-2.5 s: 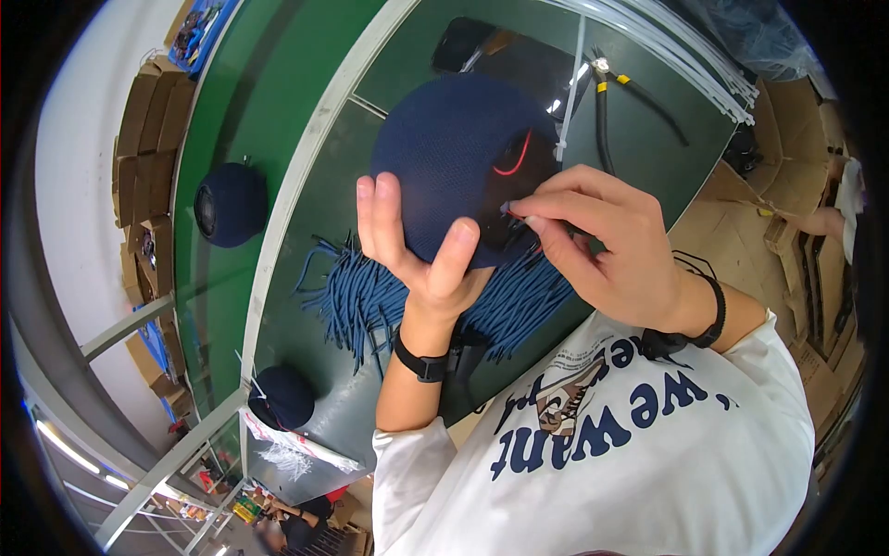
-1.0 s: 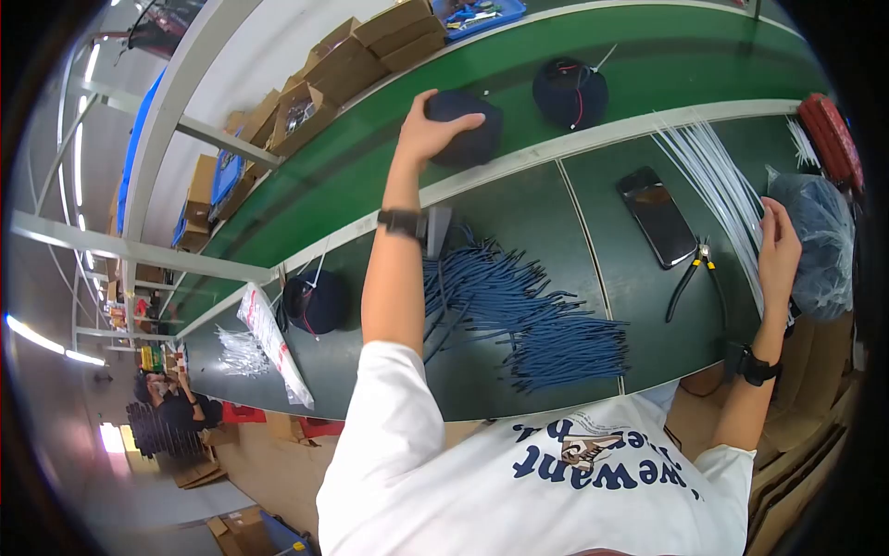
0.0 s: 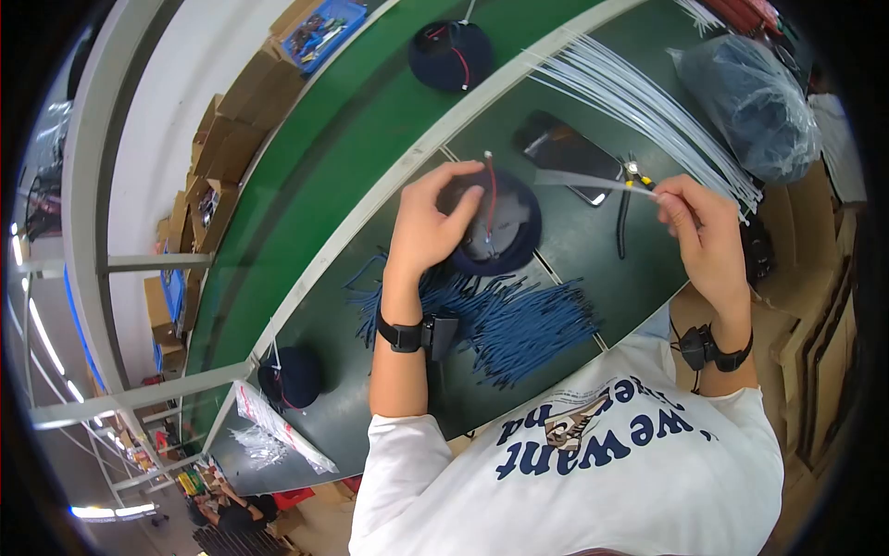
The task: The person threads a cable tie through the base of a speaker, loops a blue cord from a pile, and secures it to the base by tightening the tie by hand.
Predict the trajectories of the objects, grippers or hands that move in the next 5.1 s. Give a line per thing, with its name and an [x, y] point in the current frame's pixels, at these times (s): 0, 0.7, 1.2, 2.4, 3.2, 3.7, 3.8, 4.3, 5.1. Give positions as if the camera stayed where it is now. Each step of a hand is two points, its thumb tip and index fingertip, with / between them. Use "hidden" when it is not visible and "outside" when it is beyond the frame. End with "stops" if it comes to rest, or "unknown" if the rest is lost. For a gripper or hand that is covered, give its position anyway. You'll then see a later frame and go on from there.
navy fabric-covered round speaker: [489, 222] [524, 232] [523, 232] [522, 237] [523, 233] [514, 240] [515, 242] [513, 242] [522, 245]
white cable tie: [625, 186] [636, 227] [630, 229] [606, 224] [573, 194] [571, 198] [562, 198] [575, 202] [551, 201]
left hand: [476, 191]/[476, 168] [529, 181]/[530, 177] [529, 181]/[530, 177] [536, 197]/[540, 188] stops
right hand: [667, 198]/[655, 186] [648, 238]/[643, 231] [645, 240]/[640, 234] [617, 237]/[615, 228] [582, 206]/[597, 207] [575, 204]/[581, 205] [569, 202]/[576, 201] [580, 207]/[588, 209] [560, 204]/[570, 209]

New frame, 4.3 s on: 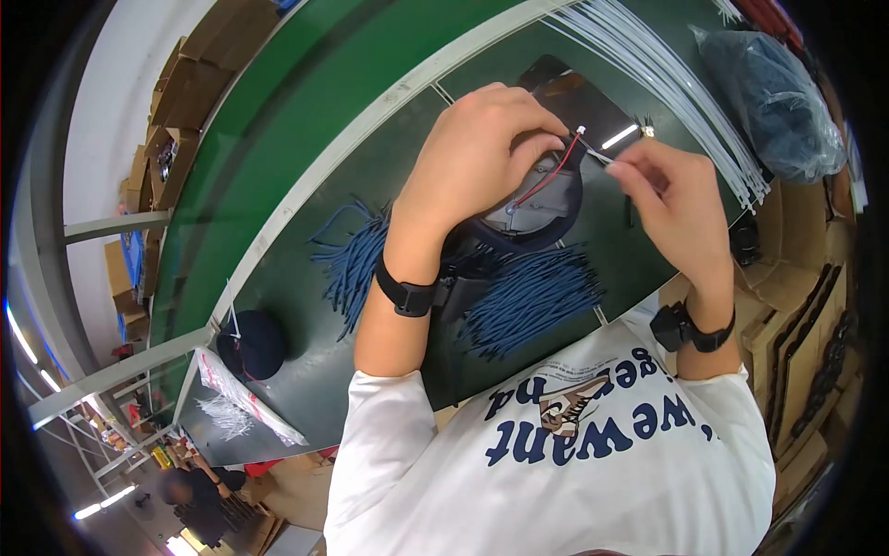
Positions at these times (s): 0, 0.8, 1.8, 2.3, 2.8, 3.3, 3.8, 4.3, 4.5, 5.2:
navy fabric-covered round speaker: [528, 195] [532, 200] [533, 181] [530, 183] [512, 184] [504, 172] [498, 176] [509, 178] [493, 172] [481, 182]
white cable tie: [601, 157] [571, 153] [593, 182] [584, 194] [576, 214] [589, 211] [580, 213] [585, 192] [591, 194] [578, 205]
left hand: [551, 141]/[556, 129] [551, 146]/[562, 134] [587, 225]/[588, 211] [584, 223]/[589, 209] [565, 232]/[586, 186] [575, 229]/[589, 209] [572, 231]/[584, 224] [543, 233]/[503, 114] [551, 225]/[551, 175] [527, 247]/[415, 125]
right hand: [606, 164]/[614, 168] [586, 157]/[594, 165] [625, 208]/[611, 199] [605, 216]/[603, 213] [602, 220]/[601, 214] [610, 208]/[612, 208] [615, 205]/[619, 207] [647, 171]/[648, 174] [633, 177]/[633, 181] [490, 177]/[496, 159]

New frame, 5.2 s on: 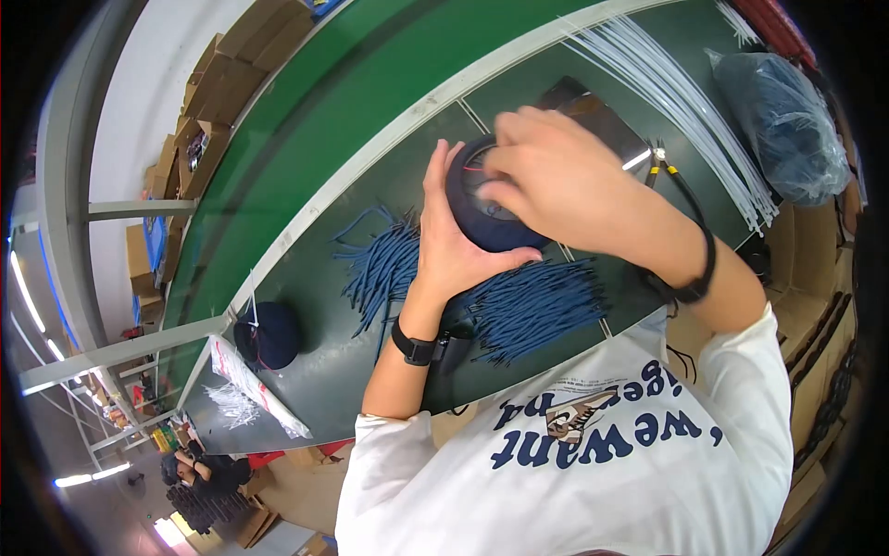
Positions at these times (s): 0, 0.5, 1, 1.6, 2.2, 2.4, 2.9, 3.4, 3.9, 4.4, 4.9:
navy fabric-covered round speaker: [497, 195] [503, 197] [514, 187] [516, 189] [510, 187] [506, 187] [509, 184] [514, 185] [517, 188] stops
white cable tie: [587, 220] [577, 228] [561, 249] [566, 267] [567, 256] [565, 259] [562, 251] [568, 227] [558, 248] [560, 260] [568, 260]
left hand: [537, 257]/[440, 139] [527, 256]/[454, 143] [527, 257]/[473, 126] [526, 250]/[488, 147] [496, 193]/[469, 139] [496, 219]/[455, 172] [540, 244]/[545, 228] [537, 242]/[517, 203] [525, 251]/[471, 134] [518, 227]/[478, 152] [529, 252]/[476, 136]
right hand: [505, 190]/[512, 174] [518, 187]/[508, 167] [542, 251]/[520, 120] [543, 252]/[515, 137] [539, 190]/[521, 130] [568, 208]/[566, 164] [579, 269]/[594, 268] [621, 229]/[627, 227] [543, 250]/[528, 123] [547, 246]/[538, 141] [554, 245]/[549, 122]

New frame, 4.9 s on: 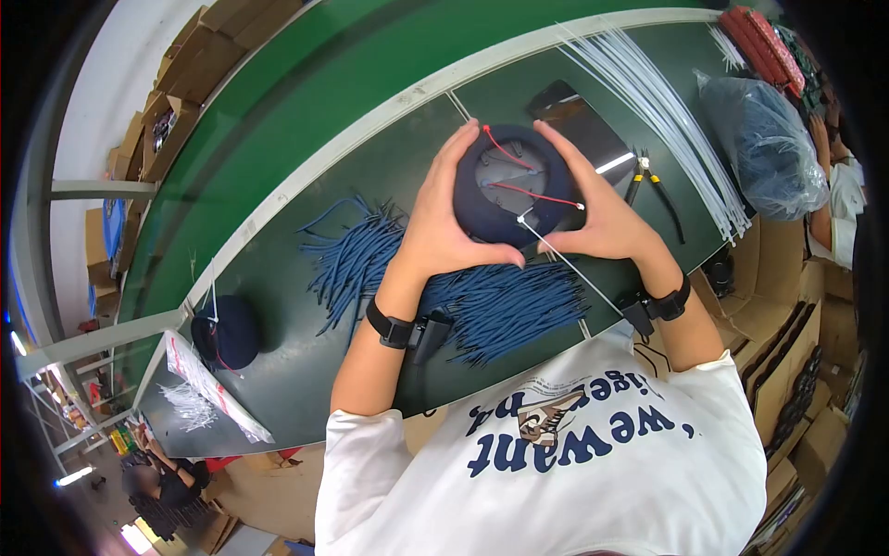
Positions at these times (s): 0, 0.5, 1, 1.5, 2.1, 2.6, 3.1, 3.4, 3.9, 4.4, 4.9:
white cable tie: [563, 259] [553, 259] [578, 246] [562, 245] [597, 257] [597, 257] [597, 257] [597, 257] [595, 256] [593, 255] [643, 225]
blue cord: hidden hidden hidden hidden hidden [597, 402] [576, 214] [538, 211] [566, 240] [643, 200] [591, 255]
left hand: [518, 250]/[472, 128] [522, 256]/[479, 127] [519, 234]/[479, 131] [474, 270]/[450, 230] [531, 320]/[540, 283] [552, 375]/[560, 361] [507, 240]/[514, 235] [502, 234]/[497, 220] [508, 235]/[503, 226] [507, 267]/[487, 154] [529, 255]/[524, 197]
right hand: [542, 245]/[546, 122] [530, 255]/[546, 123] [545, 246]/[564, 228] [579, 263]/[590, 242] [575, 317]/[573, 307] [677, 419]/[678, 429] [671, 156]/[656, 125] [580, 205]/[574, 184] [529, 234]/[524, 224] [609, 199]/[605, 180] [571, 246]/[572, 235]

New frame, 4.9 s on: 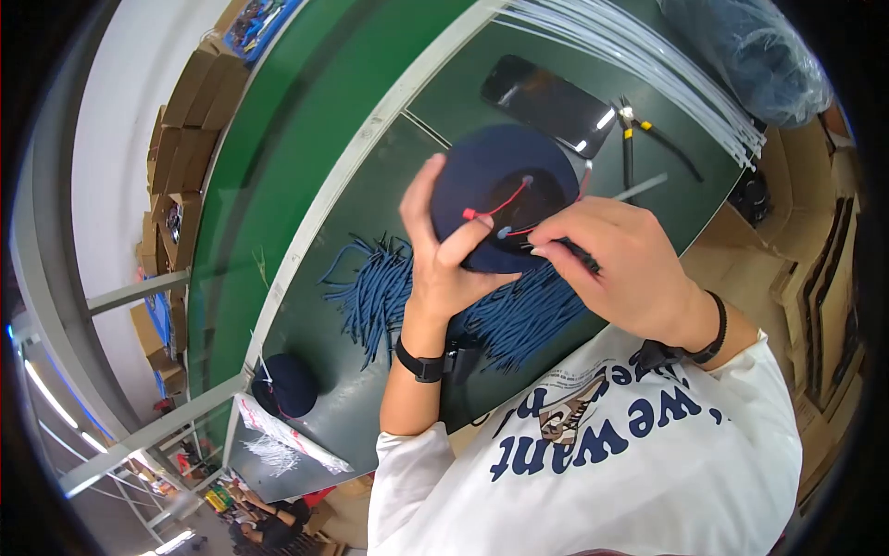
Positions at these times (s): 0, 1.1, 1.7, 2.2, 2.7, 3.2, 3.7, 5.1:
navy fabric-covered round speaker: [503, 197] [453, 205] [414, 190] [316, 98] [327, 79] stops
navy fabric-covered round speaker: [285, 385] [285, 385] [285, 385] [285, 385] [276, 379] [482, 178] [494, 165] [494, 176]
white cable tie: [632, 192] [575, 168] [527, 127] [320, 37] [333, 24] [333, 24] [333, 24] hidden
blue cord: [572, 250] [549, 260] [488, 234] hidden hidden hidden hidden hidden
white cable tie: hidden hidden hidden [268, 360] [254, 331] [574, 207] [566, 231] [559, 250]
left hand: [525, 254]/[484, 212] [484, 234]/[421, 265] [466, 203]/[375, 214] [320, 136]/[237, 154] [305, 375]/[251, 377] [484, 246]/[452, 120] [516, 232]/[438, 120] [517, 236]/[454, 125]
right hand: [549, 246]/[546, 236] [518, 252]/[513, 241] [517, 257]/[492, 209] [524, 216]/[509, 201] [522, 233]/[507, 223] [522, 239]/[508, 107] [529, 234]/[507, 93] [527, 232]/[479, 122]

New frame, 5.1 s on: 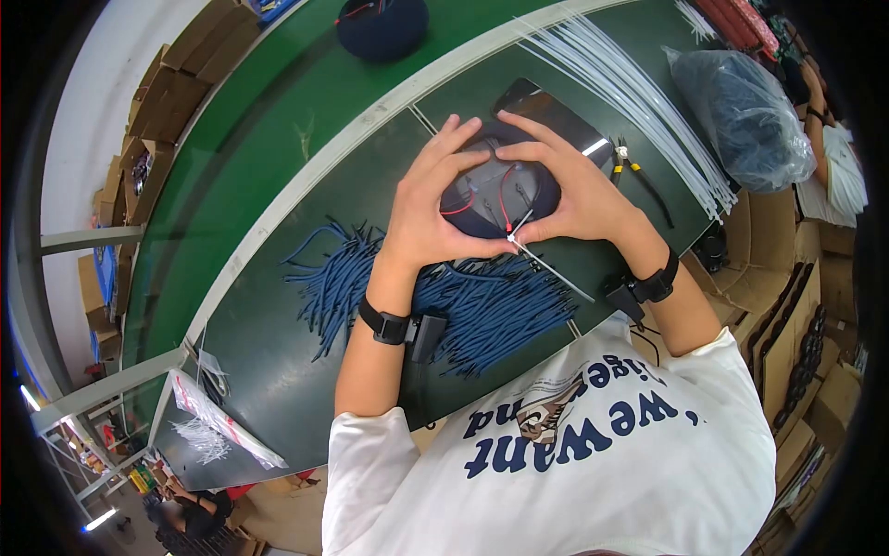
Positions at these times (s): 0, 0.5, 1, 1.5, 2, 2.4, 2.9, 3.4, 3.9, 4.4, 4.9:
navy fabric-covered round speaker: [501, 183] [495, 182] [494, 185] [503, 181] [502, 183] [505, 180] [505, 185] [468, 194] [464, 200] [473, 192] [488, 190]
white cable tie: [545, 265] [542, 261] [540, 263] [540, 269] [526, 274] [544, 268] [537, 247] [523, 258] [526, 267] [542, 246] [561, 237]
left hand: [508, 245]/[478, 127] [490, 245]/[454, 128] [495, 228]/[457, 123] [507, 233]/[472, 127] [514, 241]/[486, 124] [518, 247]/[481, 125] [512, 247]/[501, 156] [504, 247]/[501, 227] [479, 264]/[422, 145] [502, 249]/[502, 229] [480, 203]/[470, 172]
right hand: [519, 243]/[500, 130] [516, 249]/[524, 125] [546, 203]/[534, 172] [532, 182]/[544, 171] [517, 192]/[535, 182] [524, 161]/[556, 161] [543, 272]/[552, 258] [559, 262]/[568, 262] [490, 262]/[484, 135] [517, 253]/[532, 240] [541, 243]/[549, 215]

